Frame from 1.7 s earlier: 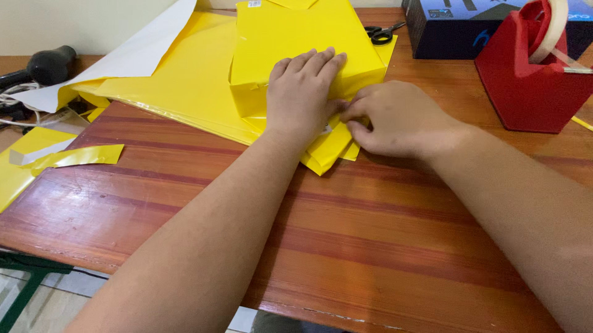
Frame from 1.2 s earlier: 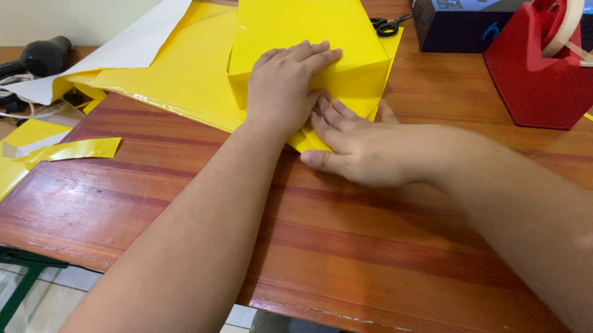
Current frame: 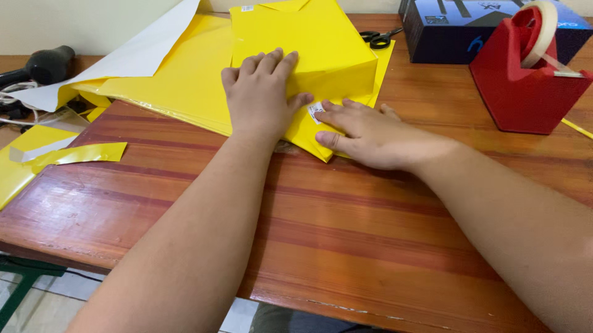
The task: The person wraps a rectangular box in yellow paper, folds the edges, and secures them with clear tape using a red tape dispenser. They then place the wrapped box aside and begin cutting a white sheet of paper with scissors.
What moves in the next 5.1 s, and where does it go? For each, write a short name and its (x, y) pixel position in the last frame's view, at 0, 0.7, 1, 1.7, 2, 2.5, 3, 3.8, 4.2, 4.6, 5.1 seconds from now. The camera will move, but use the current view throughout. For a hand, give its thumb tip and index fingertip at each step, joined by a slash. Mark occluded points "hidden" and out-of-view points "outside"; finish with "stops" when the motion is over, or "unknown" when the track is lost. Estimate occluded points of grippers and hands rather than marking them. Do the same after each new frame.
piece of clear tape: hidden hidden hidden hidden hidden hidden (571, 73) (576, 54) (389, 83) (318, 79) (320, 76)
left hand: (308, 99)/(291, 55) (430, 101)/(446, 55) (516, 55)/(507, 36) (547, 49)/(529, 61) (545, 51)/(527, 66) (567, 62)/(543, 77) (570, 64)/(551, 75) (534, 74)/(509, 51) (390, 74)/(387, 70) (316, 69)/(315, 63) (317, 64)/(315, 62)
right hand: (323, 141)/(320, 113) (506, 85)/(504, 77) (584, 47)/(577, 62) (574, 42)/(566, 54) (580, 57)/(565, 73) (558, 82)/(547, 100) (573, 79)/(561, 97) outside (388, 98)/(392, 103) (319, 86)/(326, 96) (321, 87)/(321, 83)

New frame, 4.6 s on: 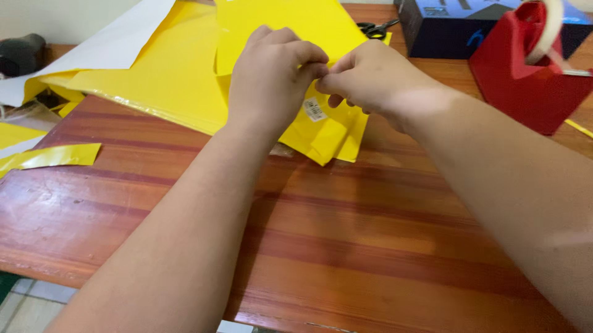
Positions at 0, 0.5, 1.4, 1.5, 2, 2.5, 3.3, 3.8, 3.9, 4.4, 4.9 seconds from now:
box wrapped in yellow paper: (292, 46) (292, 46) (292, 46) (292, 46) (295, 55) (295, 56) (297, 54) (296, 55) (295, 55) (297, 54) (302, 56)
piece of clear tape: (322, 78) (325, 75) (330, 74) (331, 73) (335, 71) (332, 70) (331, 69) (334, 64) (333, 63) (330, 62) hidden
left hand: (321, 67)/(319, 60) (323, 62)/(321, 59) (325, 52)/(333, 45) (323, 48)/(329, 43) (333, 61)/(335, 62) (325, 63)/(329, 58) (326, 69)/(326, 49) (324, 77)/(324, 58) (324, 78)/(324, 62) (323, 77)/(326, 58) (275, 166)/(300, 114)
right hand: (324, 86)/(330, 95) (325, 86)/(325, 82) (332, 92)/(335, 73) (333, 89)/(335, 73) (342, 87)/(335, 75) (345, 90)/(334, 75) (339, 95)/(334, 80) (350, 84)/(341, 69) (351, 82)/(341, 60) (350, 90)/(332, 65) (383, 98)/(361, 79)

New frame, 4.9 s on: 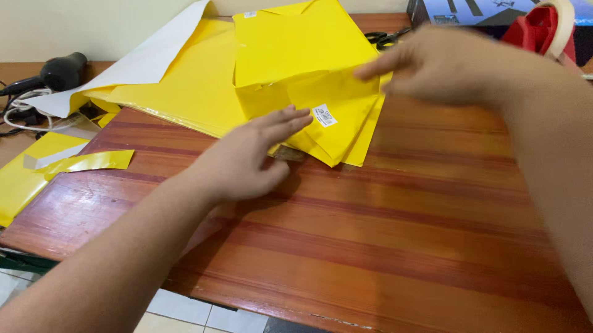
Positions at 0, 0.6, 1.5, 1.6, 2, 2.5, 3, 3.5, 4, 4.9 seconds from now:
box wrapped in yellow paper: (304, 57) (303, 55) (321, 63) (322, 63) (321, 63) (319, 63) (321, 65) (320, 61) (316, 63) (310, 59)
left hand: (281, 162)/(304, 113) (308, 153)/(308, 121) (313, 127)/(303, 104) (308, 119)/(300, 100) (304, 105)/(300, 92) (303, 79)/(293, 83) (307, 65)/(294, 77) (307, 68)/(301, 60) (305, 70)/(313, 59) (330, 71)/(326, 33)
right hand: (384, 94)/(363, 77) (374, 118)/(360, 105) (379, 116)/(387, 109) (375, 114)/(384, 107) (374, 108)/(380, 100) (367, 73)/(375, 77) (343, 77)/(365, 72) (335, 71)/(353, 55) (315, 103)/(322, 64) (320, 120)/(325, 55)

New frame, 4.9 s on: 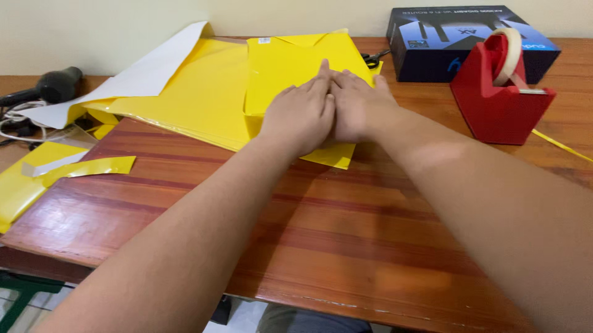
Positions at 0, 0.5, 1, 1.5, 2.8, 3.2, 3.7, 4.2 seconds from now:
box wrapped in yellow paper: (310, 85) (309, 90) (321, 90) (332, 84) (332, 89) (333, 87) (332, 90) (325, 87)
piece of clear tape: hidden hidden hidden hidden (541, 95) (537, 95) (532, 98) (451, 85)
left hand: (328, 96)/(325, 64) (355, 110)/(324, 87) (385, 101)/(346, 70) (412, 93)/(373, 55) (388, 91)/(358, 92) (383, 91)/(354, 93) (370, 89)/(350, 89) (334, 91)/(326, 51)
right hand: (318, 139)/(324, 81) (375, 148)/(372, 98) (515, 112)/(508, 113) (533, 75)/(529, 89) (549, 94)/(551, 102) (537, 92)/(537, 115) (531, 98)/(537, 122) (458, 87)/(468, 103)

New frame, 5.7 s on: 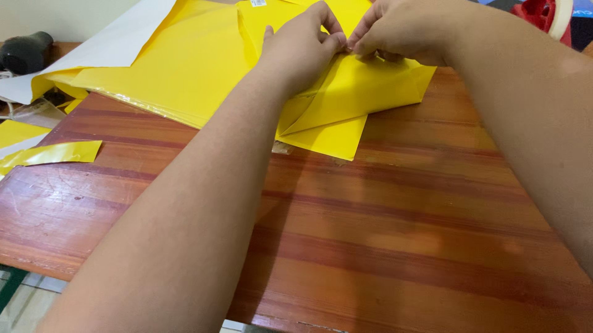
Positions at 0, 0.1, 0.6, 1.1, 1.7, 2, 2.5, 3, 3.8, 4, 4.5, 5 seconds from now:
box wrapped in yellow paper: (332, 54) (331, 54) (332, 52) (334, 53) (344, 51) (339, 47) (337, 59) (339, 64) (336, 61) (333, 62) stops
piece of clear tape: (348, 48) (347, 48) (354, 44) (355, 51) (361, 54) (358, 51) (357, 54) (367, 57) stops
left hand: (339, 39)/(333, 37) (337, 41)/(329, 37) (343, 42)/(335, 34) (342, 45)/(340, 37) (349, 57)/(323, 32) (346, 56)/(329, 30) (339, 57)/(334, 49) (362, 74)/(348, 52) (358, 77)/(349, 56) (357, 80)/(348, 59) (357, 84)/(346, 63) (356, 82)/(347, 67)
right hand: (352, 54)/(354, 52) (356, 53)/(359, 53) (369, 45)/(368, 43) (363, 48)/(371, 44) (373, 54)/(375, 45) (369, 53)/(373, 34) (367, 58)/(367, 53) (366, 96)/(377, 56) (364, 115)/(373, 57) (366, 125)/(373, 61) (369, 133)/(373, 61) (357, 111)/(371, 60)

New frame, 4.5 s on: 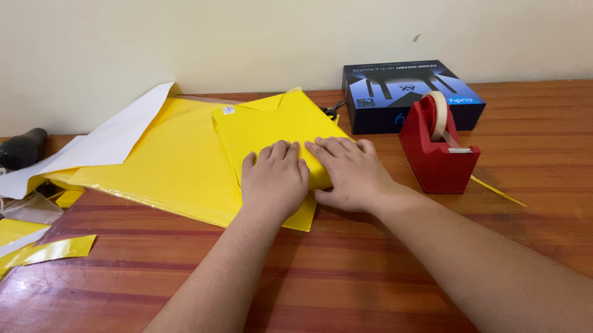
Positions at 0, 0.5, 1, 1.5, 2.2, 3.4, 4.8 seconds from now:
box wrapped in yellow paper: (282, 146) (283, 148) (282, 146) (278, 144) (276, 149) (282, 154) (308, 180)
left hand: (300, 162)/(292, 146) (299, 161)/(294, 148) (296, 161)/(296, 148) (296, 151)/(291, 141) (264, 136)/(250, 118) (286, 156)/(269, 130) (269, 149)/(249, 122)
right hand: (315, 197)/(311, 144) (303, 182)/(311, 142) (303, 182)/(310, 146) (308, 186)/(312, 144) (316, 173)/(318, 130) (331, 153)/(338, 129) (330, 151)/(345, 113)

